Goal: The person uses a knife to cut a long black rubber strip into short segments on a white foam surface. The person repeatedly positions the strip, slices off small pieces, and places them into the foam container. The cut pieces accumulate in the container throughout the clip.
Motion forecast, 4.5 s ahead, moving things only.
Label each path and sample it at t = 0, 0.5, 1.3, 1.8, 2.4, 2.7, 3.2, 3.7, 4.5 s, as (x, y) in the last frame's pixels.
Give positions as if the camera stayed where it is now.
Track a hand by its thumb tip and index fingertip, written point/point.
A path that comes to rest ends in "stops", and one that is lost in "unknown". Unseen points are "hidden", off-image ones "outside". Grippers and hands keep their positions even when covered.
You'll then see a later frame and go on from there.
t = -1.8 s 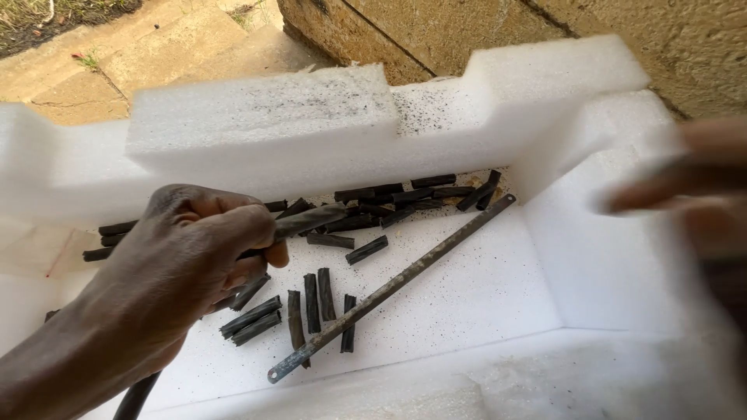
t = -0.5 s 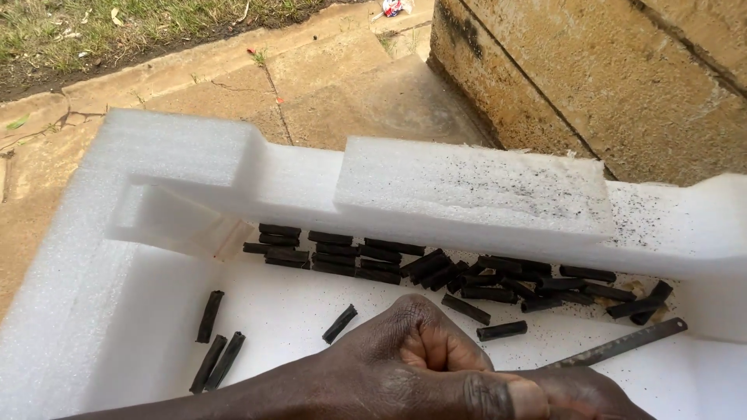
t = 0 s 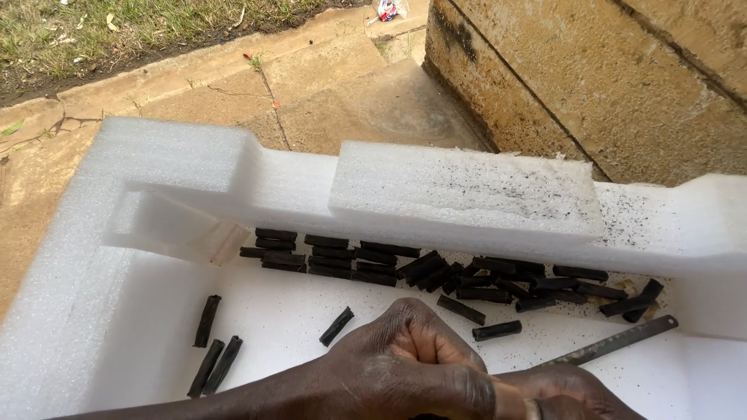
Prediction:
long black rubber strip: hidden (372, 411) (295, 372) (256, 317) (259, 333) (262, 330) (263, 335) (267, 329) (271, 328)
metal hacksaw blade: (563, 363) (563, 363) (527, 378) (567, 294) (561, 263) (493, 266) (470, 257) (466, 250) (469, 251)
left hand: (527, 401)/outside (496, 356)/(456, 419) (442, 248)/(435, 314) (411, 191)/(391, 207) (392, 218)/(382, 196) (389, 219)/(372, 203) (391, 217)/(379, 205) (397, 207)/(383, 194) (402, 200)/(387, 189)

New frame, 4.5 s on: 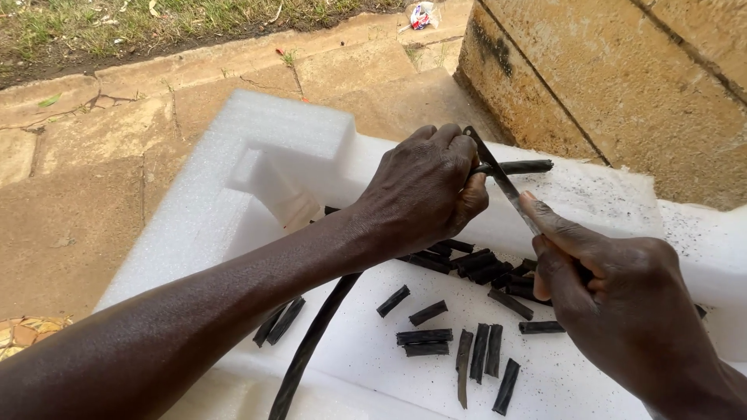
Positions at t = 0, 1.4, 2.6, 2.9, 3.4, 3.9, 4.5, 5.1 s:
long black rubber strip: (347, 283) (348, 282) (351, 264) (350, 299) (354, 308) (429, 328) (385, 300) (411, 309)
metal hacksaw blade: (537, 231) (533, 238) (563, 299) (569, 303) stops
short black rubber piece: hidden hidden (512, 170) (530, 195) (501, 231) (524, 259) (553, 293) (553, 293)
left hand: (481, 179)/(465, 169) (480, 182)/(464, 174) (471, 167)/(472, 170) (496, 190)/(490, 195) (512, 241)/(488, 244) (537, 268)/(485, 289) (543, 199)/(526, 236) (532, 221)/(543, 233)
right hand: (541, 249)/(517, 192) (521, 235)/(494, 182) (582, 324)/(566, 307) (550, 229)/(576, 178) (500, 238)/(526, 256) (533, 302)/(549, 337) (517, 273)/(483, 262) (426, 317)/(425, 355)

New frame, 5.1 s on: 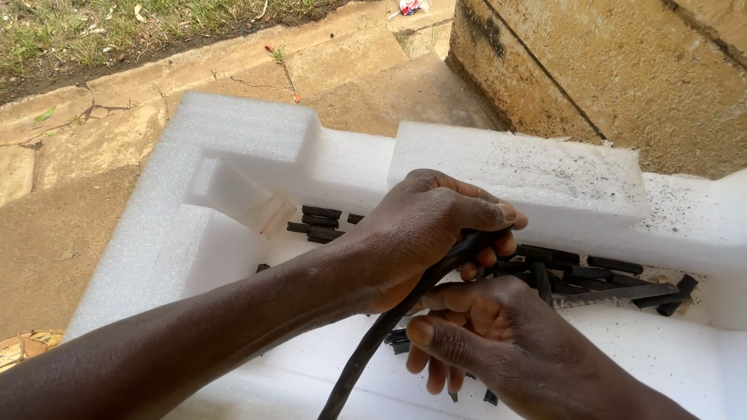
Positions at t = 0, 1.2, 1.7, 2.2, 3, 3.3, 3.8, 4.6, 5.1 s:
long black rubber strip: (391, 317) (360, 305) (389, 262) (350, 292) (388, 268) (389, 272) (390, 274) (394, 267) (396, 266)
metal hacksaw blade: (566, 300) (566, 300) (566, 300) (566, 300) (566, 300) (566, 300) (521, 317) (430, 375) (609, 311)
left hand: (512, 219)/(525, 230) (520, 206)/(494, 226) (509, 196)/(487, 200) (482, 184)/(474, 194) (576, 171)/(567, 190) (570, 174)/(573, 185) (570, 172)/(571, 188) (569, 176)/(592, 182) (561, 179)/(605, 171)
right hand: (406, 325)/(409, 364) (548, 201)/(502, 234) outside (430, 384)/(414, 360) (625, 179)/(608, 155) (652, 163)/(651, 139) (487, 349)/(469, 323) outside/(442, 361) (646, 346)/(625, 304)

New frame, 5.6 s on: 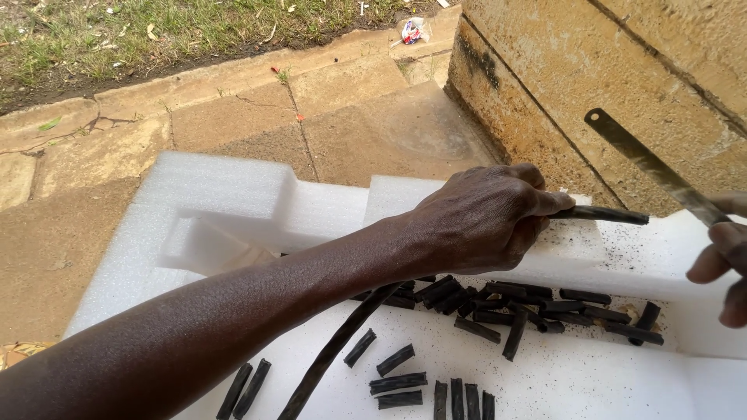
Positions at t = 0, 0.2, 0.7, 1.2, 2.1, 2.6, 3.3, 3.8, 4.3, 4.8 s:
long black rubber strip: (378, 296) (381, 297) (383, 303) (381, 305) (384, 306) (395, 306) (397, 311) stops
metal hacksaw blade: (643, 260) (669, 222) (617, 236) (614, 235) (608, 235) (604, 240) (616, 250) stops
left hand: (538, 216)/(571, 215) (536, 223)/(555, 230) (539, 227)/(553, 222) (545, 224)/(582, 209) (553, 215)/(572, 223) (551, 215)/(546, 219) (551, 217)/(536, 212) (552, 215)/(539, 210) stops

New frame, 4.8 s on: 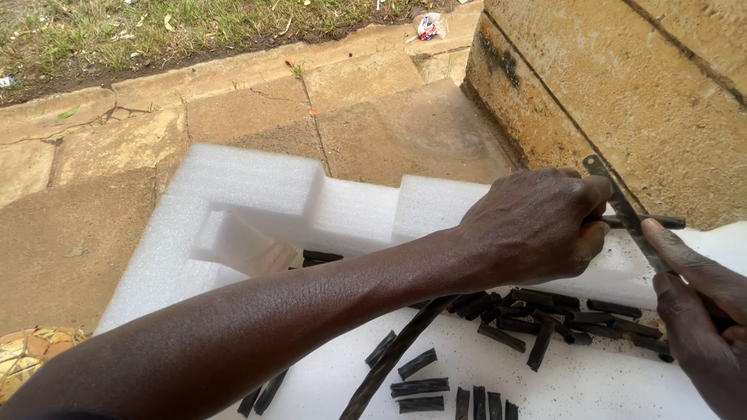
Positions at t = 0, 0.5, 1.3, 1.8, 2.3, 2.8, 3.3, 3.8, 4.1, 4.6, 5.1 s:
long black rubber strip: (426, 315) (426, 315) (435, 311) (443, 317) (445, 322) (446, 328) (454, 323) (451, 332) (446, 327) (456, 335) (453, 343)
metal hacksaw blade: (656, 261) (657, 261) (679, 261) (656, 265) (642, 263) (633, 258) (651, 288) (662, 304) (639, 268) stops
left hand: (595, 222)/(581, 218) (592, 227)/(581, 225) (600, 240)/(593, 235) (600, 232)/(583, 234) (596, 239)/(592, 223) (597, 235)/(596, 224) (608, 226)/(598, 225) (603, 232)/(604, 222) (593, 237)/(593, 227) (597, 233)/(596, 232) (606, 233)/(601, 233)
right hand: (666, 279)/(648, 222) (668, 278)/(650, 219) (677, 271)/(670, 213) (671, 276)/(651, 225) (658, 277)/(637, 228) (648, 275)/(628, 221) (660, 294)/(642, 249) (665, 307)/(650, 260) (646, 277)/(624, 225) (651, 273)/(634, 224) (648, 268)/(623, 225)

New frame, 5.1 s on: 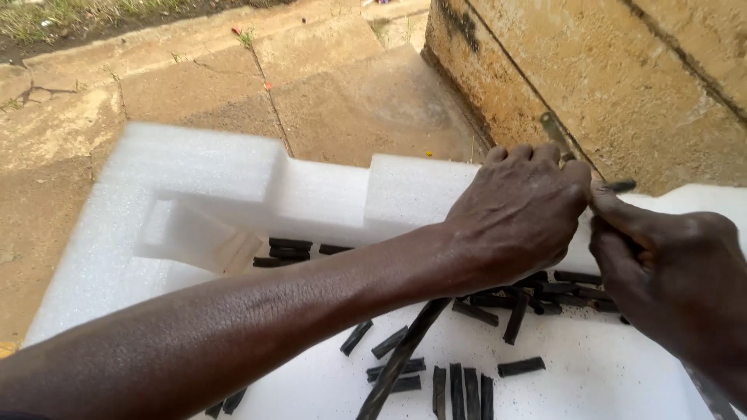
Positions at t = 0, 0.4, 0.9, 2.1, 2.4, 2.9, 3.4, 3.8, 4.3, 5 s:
long black rubber strip: (425, 317) (427, 315) (423, 306) (421, 305) (416, 301) (412, 295) (416, 307) (410, 301) (414, 303) (415, 297)
metal hacksaw blade: (607, 228) (638, 267) (633, 259) (635, 276) (603, 238) (600, 257) (611, 245) (646, 284) (617, 240) (614, 225)
left hand: (572, 194)/(566, 194) (567, 190)/(565, 199) (567, 187)/(556, 198) (569, 195)/(560, 196) (566, 191)/(548, 199) (568, 181)/(559, 194) (575, 186)/(560, 199) (561, 184)/(554, 202) (559, 200)/(554, 194) (570, 194)/(553, 179)
right hand: (611, 226)/(587, 185) (628, 274)/(616, 230) (640, 277)/(614, 226) (645, 286)/(622, 241) (600, 232)/(575, 181) (613, 262)/(590, 201) (626, 270)/(598, 214) (663, 304)/(632, 249) (606, 226)/(584, 175) (608, 222)/(591, 168)

